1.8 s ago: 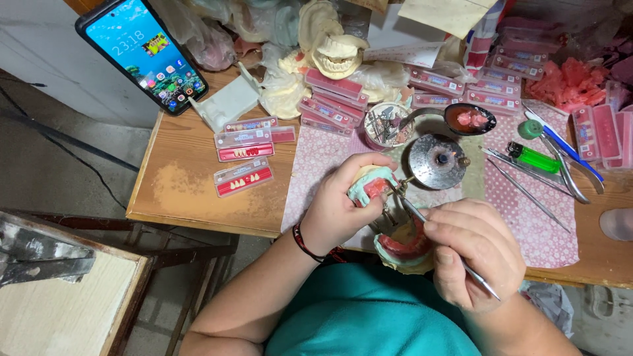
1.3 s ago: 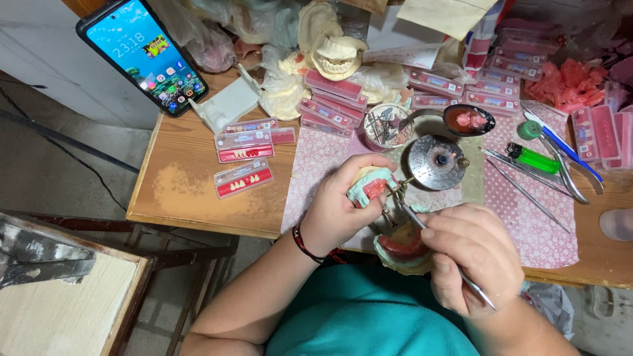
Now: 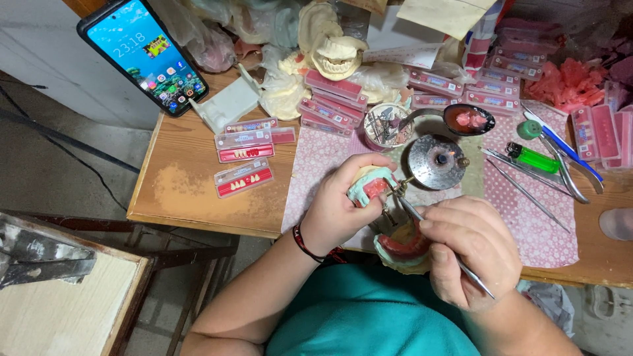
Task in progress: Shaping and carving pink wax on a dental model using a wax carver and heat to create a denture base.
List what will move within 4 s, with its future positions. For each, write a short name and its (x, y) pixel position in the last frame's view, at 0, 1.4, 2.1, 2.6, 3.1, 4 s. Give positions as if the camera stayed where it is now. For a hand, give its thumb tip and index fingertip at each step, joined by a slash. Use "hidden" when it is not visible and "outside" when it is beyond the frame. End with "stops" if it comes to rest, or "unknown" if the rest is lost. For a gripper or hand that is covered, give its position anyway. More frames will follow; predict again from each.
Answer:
metal wax carver: (439, 239) (423, 253) (549, 193) (570, 163) (582, 184) hidden
right hand: (439, 247)/(425, 228) (420, 267)/(409, 247) (547, 192)/(528, 182) (552, 156)/(545, 154) (545, 214)/(546, 162) (466, 194)/(464, 173)

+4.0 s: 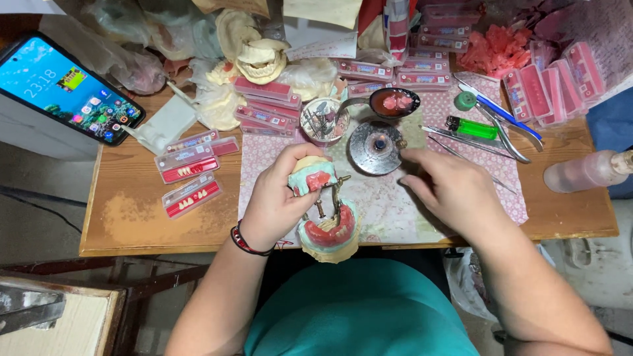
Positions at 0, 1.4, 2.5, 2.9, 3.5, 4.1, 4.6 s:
right hand: (408, 176)/(403, 156) (402, 171)/(401, 164) (392, 177)/(390, 159) (395, 179)/(397, 173) (378, 178)/(380, 176) (431, 111)/(451, 120) (406, 94)/(389, 81)

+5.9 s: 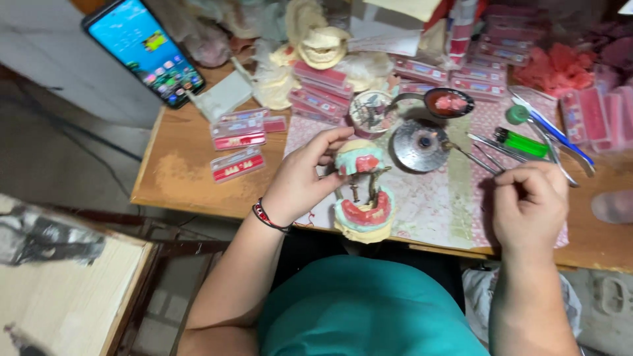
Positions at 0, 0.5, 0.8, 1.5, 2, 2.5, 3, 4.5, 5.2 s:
dental model on hinged articulator: (362, 190) (358, 197) (358, 197) (358, 197) (358, 197) (365, 188) (365, 194) (364, 204) (364, 205)
small white denture tooth: hidden hidden hidden hidden hidden (405, 164) (398, 169) (378, 197) (380, 196)
left hand: (348, 179)/(349, 134) (244, 152)/(246, 150) (288, 164)/(278, 162) (369, 166)/(377, 161) (390, 137)/(406, 115) (372, 191)/(368, 123) (369, 178)/(377, 142) (381, 188)/(381, 156) (382, 192)/(380, 156)
right hand: (506, 175)/(502, 184) (503, 170)/(515, 186) (498, 174)/(526, 160) (401, 193)/(421, 165) (400, 131)/(408, 126) (408, 164)/(413, 167) (396, 183)/(404, 178) (374, 203)/(377, 208) (374, 204)/(383, 202)

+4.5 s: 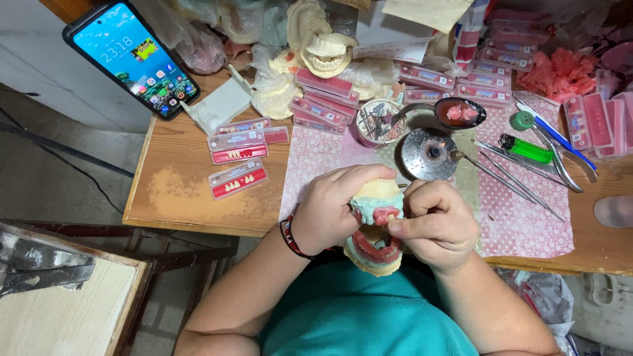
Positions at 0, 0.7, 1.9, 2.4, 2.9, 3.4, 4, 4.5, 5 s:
dental model on hinged articulator: (376, 224) (375, 224) (375, 222) (374, 214) (375, 211) (379, 219) stops
small white denture tooth: (392, 219) (392, 217) (391, 212) (387, 198) (386, 191) (391, 219) stops
left hand: (393, 207)/(393, 174) (393, 211)/(391, 173) (389, 204)/(391, 172) (382, 195)/(389, 161) (368, 201)/(375, 156) (372, 219)/(384, 175) (371, 221)/(384, 180) (367, 214)/(382, 180) (366, 211)/(380, 180)
right hand: (387, 225)/(391, 230) (386, 225)/(396, 223) (389, 219)/(394, 219) (402, 215)/(423, 184) (382, 265)/(403, 172) (380, 265)/(402, 187) (375, 263)/(400, 193) (381, 264)/(401, 192) (376, 260)/(403, 196)

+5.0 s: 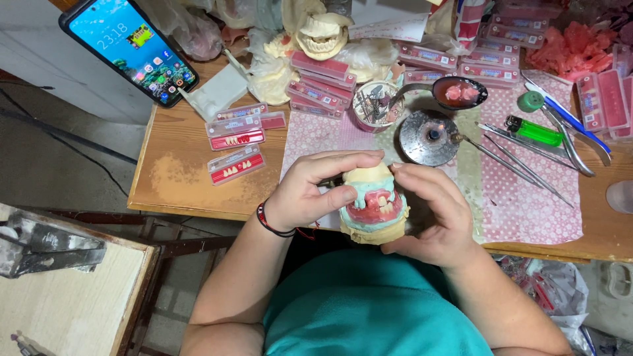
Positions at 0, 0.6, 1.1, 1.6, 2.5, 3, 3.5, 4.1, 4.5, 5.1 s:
dental model on hinged articulator: (374, 202) (372, 201) (368, 196) (371, 191) (370, 189) (368, 188) (372, 184) (366, 184) (367, 181) (371, 181)
metal wax carver: (502, 163) (502, 163) (502, 163) (502, 163) (502, 163) (502, 163) (488, 160) (526, 167) (491, 154) (531, 120)
small white denture tooth: (383, 202) (382, 198) (374, 177) (375, 159) (435, 167) hidden hidden hidden hidden hidden
left hand: (358, 193)/(374, 162) (360, 200)/(375, 159) (349, 176)/(369, 139) (367, 186)/(366, 130) (365, 177)/(363, 133) (373, 164)/(368, 135) (373, 158)/(363, 129) (361, 147)/(353, 123) (360, 144)/(353, 122) (362, 154)/(351, 128)
right hand: (370, 243)/(398, 178) (382, 245)/(403, 210) (387, 242)/(404, 214) (390, 170)/(391, 165) (437, 178)/(436, 169) (482, 192)/(473, 182) (516, 188)/(517, 174) (521, 184)/(516, 160) (502, 151)/(489, 144) (548, 118)/(531, 119)

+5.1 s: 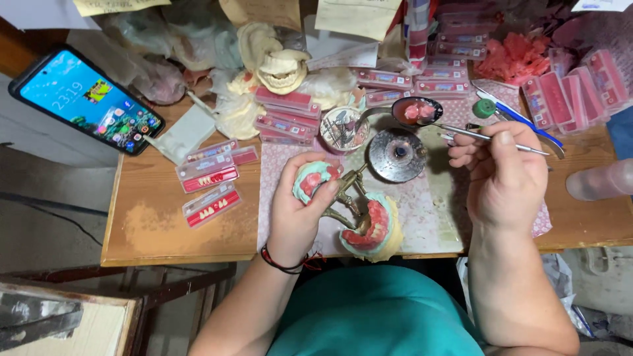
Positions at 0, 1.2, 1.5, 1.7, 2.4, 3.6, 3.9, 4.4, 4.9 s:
metal wax carver: (485, 137) (368, 205) (349, 216) (346, 221) (461, 155) (470, 108) (469, 109) (401, 178) (362, 214)
right hand: (500, 131)/(486, 132) (402, 206)/(390, 194) (380, 218)/(371, 206) (375, 225)/(369, 211) (481, 148)/(470, 151) (485, 101)/(472, 101) (492, 99)/(473, 102) (446, 171)/(427, 167) (388, 216)/(377, 201)

